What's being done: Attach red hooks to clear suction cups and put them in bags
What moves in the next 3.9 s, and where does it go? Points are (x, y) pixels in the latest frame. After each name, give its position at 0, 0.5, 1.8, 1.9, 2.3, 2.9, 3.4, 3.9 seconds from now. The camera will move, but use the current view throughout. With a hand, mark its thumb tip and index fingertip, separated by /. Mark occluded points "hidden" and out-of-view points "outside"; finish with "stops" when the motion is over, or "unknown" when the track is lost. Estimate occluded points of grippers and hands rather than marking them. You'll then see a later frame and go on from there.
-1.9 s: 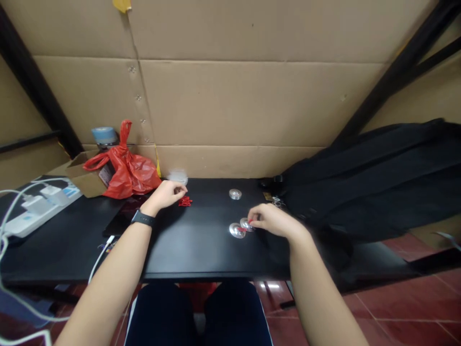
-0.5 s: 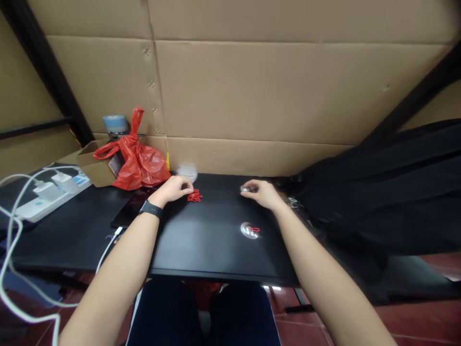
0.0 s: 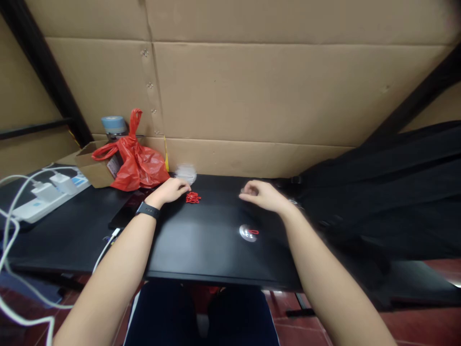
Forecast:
clear suction cup: (248, 233) (254, 231) (228, 194) (227, 193) (245, 188) (246, 193) (242, 193) (241, 192)
red hook: (254, 232) hidden (223, 194) (219, 192) (193, 190) hidden hidden hidden
left hand: (190, 189)/(191, 192) (187, 186)/(192, 188) (220, 196)/(221, 195) (215, 193)/(213, 195) (190, 190)/(189, 191) (189, 193)/(190, 193) (186, 182)/(190, 179) (177, 200)/(180, 192)
right hand: (241, 200)/(245, 198) (258, 236)/(252, 225) (222, 205)/(225, 189) (223, 205)/(225, 189) (243, 195)/(243, 183) (246, 199)/(244, 192) (242, 197)/(244, 191) (249, 205)/(248, 195)

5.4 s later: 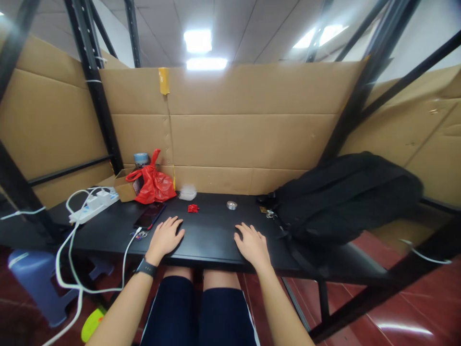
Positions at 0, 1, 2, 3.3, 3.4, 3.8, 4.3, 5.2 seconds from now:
clear suction cup: (231, 205) (231, 205) (231, 205) (232, 205) (232, 204) (232, 204) (232, 201) (215, 202)
left hand: (183, 230)/(183, 222) (183, 230)/(183, 222) (183, 233)/(184, 225) (195, 202)/(197, 202) (196, 204)/(197, 204) (197, 205)/(198, 207) (196, 201)/(197, 203) (210, 199)/(211, 201)
right hand: (238, 234)/(236, 227) (237, 234)/(236, 228) (241, 232)/(238, 231) (233, 206)/(231, 202) (233, 206)/(231, 201) (232, 206)/(231, 201) (232, 203)/(231, 196) (214, 205)/(217, 195)

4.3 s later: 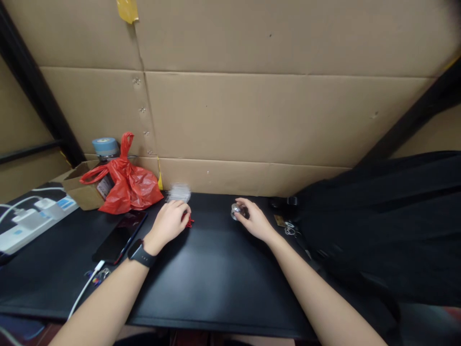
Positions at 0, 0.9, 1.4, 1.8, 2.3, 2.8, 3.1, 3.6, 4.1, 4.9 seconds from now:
clear suction cup: hidden hidden (237, 211) (237, 211) (237, 211) (238, 212) (238, 213) (237, 213) (232, 210) (214, 220)
clear suction cup: (236, 210) (216, 220) (212, 222) (211, 223) (211, 229) (224, 249) stops
red hook: hidden (212, 218) (209, 222) (213, 224) (213, 229) (227, 249) stops
red hook: hidden hidden hidden hidden hidden hidden hidden (187, 221) (198, 213) (210, 221)
left hand: (188, 213)/(189, 215) (208, 219)/(209, 221) (209, 223)/(210, 216) (208, 223)/(208, 219) (200, 213)/(203, 210) (191, 220)/(193, 216) (187, 223)/(188, 219) (187, 219)/(185, 221) (194, 216)/(198, 215) (208, 220)/(212, 221)
right hand: (237, 213)/(236, 202) (214, 231)/(219, 213) (212, 236)/(216, 216) (211, 236)/(215, 221) (218, 228)/(217, 231) (230, 225)/(231, 227) (239, 219)/(236, 212) (239, 216)/(236, 210) (230, 213)/(232, 209) (215, 233)/(218, 215)

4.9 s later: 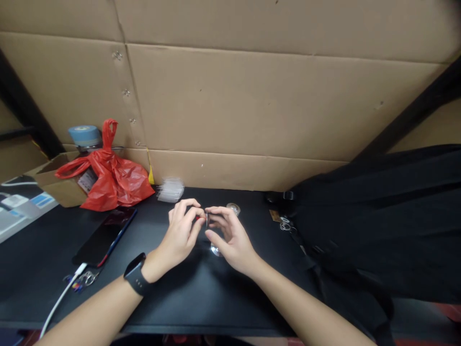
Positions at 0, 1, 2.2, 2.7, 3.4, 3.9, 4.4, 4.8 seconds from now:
clear suction cup: (207, 219) (207, 222) (210, 223) (209, 225) (203, 231) (202, 234) (205, 229) (207, 225)
clear suction cup: (215, 250) (215, 250) (215, 250) (215, 250) (215, 250) (215, 250) (215, 241) (211, 225)
red hook: (221, 248) (221, 248) (221, 248) (221, 248) (221, 248) (221, 248) (217, 238) (215, 223)
red hook: (202, 219) (201, 221) (207, 224) (208, 221) (210, 228) (210, 229) (202, 229) (203, 224)
left hand: (201, 219)/(205, 220) (202, 219)/(204, 221) (204, 222)/(207, 224) (206, 226)/(206, 230) (204, 238)/(208, 221) (208, 231)/(210, 230) (202, 226)/(204, 229) (202, 225)/(205, 227)
right hand: (208, 233)/(211, 213) (207, 236)/(212, 218) (211, 226)/(209, 227) (213, 229)/(210, 232) (218, 228)/(217, 232) (216, 231)/(213, 229) (217, 239)/(214, 242) (212, 224)/(214, 225)

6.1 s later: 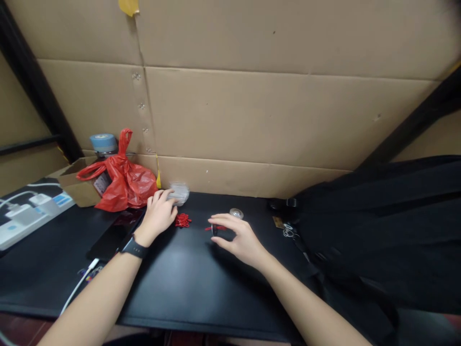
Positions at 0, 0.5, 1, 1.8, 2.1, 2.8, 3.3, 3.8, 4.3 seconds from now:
clear suction cup: (212, 230) (227, 215) (232, 221) (231, 235) (227, 233) hidden hidden hidden hidden
clear suction cup: (214, 230) (231, 216) (235, 224) (233, 238) (229, 235) hidden hidden hidden hidden
red hook: (220, 229) (237, 216) (241, 222) hidden hidden hidden hidden hidden hidden
red hook: (207, 229) (221, 214) (228, 219) hidden hidden hidden hidden hidden hidden
small clear plastic bag: (178, 195) (186, 202) (216, 232) (217, 230) (217, 229) (217, 231) (216, 223) (215, 218) (213, 225)
left hand: (176, 207)/(179, 203) (178, 200)/(182, 196) (215, 247)/(217, 224) (219, 245)/(223, 223) (219, 248)/(222, 227) (217, 249)/(220, 213) (214, 246)/(218, 228) (208, 221)/(207, 223) (205, 222)/(202, 226)
right hand: (213, 238)/(208, 223) (227, 223)/(223, 209) (232, 230)/(225, 216) (225, 244)/(229, 240) (224, 243)/(226, 237) (217, 227)/(218, 220) (219, 235)/(219, 225) (227, 231)/(224, 226) (222, 225)/(222, 223)

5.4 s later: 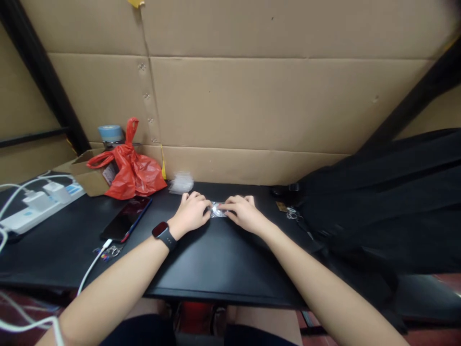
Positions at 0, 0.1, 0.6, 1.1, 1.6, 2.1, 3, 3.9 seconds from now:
clear suction cup: (240, 199) (240, 199) (240, 199) (236, 202) (238, 200) (238, 199) (237, 198) (213, 197)
small clear plastic bag: (218, 210) (215, 209) (200, 187) stops
left hand: (209, 209)/(210, 209) (202, 203)/(203, 204) (183, 194)/(185, 196) (187, 201)/(190, 200) (188, 207)/(188, 207) (187, 210)/(188, 208) (192, 215)/(192, 215) (204, 200)/(205, 202)
right hand: (225, 212)/(216, 209) (223, 211)/(216, 209) (209, 191)/(204, 190) (234, 196)/(234, 191) (238, 203)/(236, 196) (238, 199)/(236, 193) (238, 199)/(234, 193) (214, 206)/(214, 191)

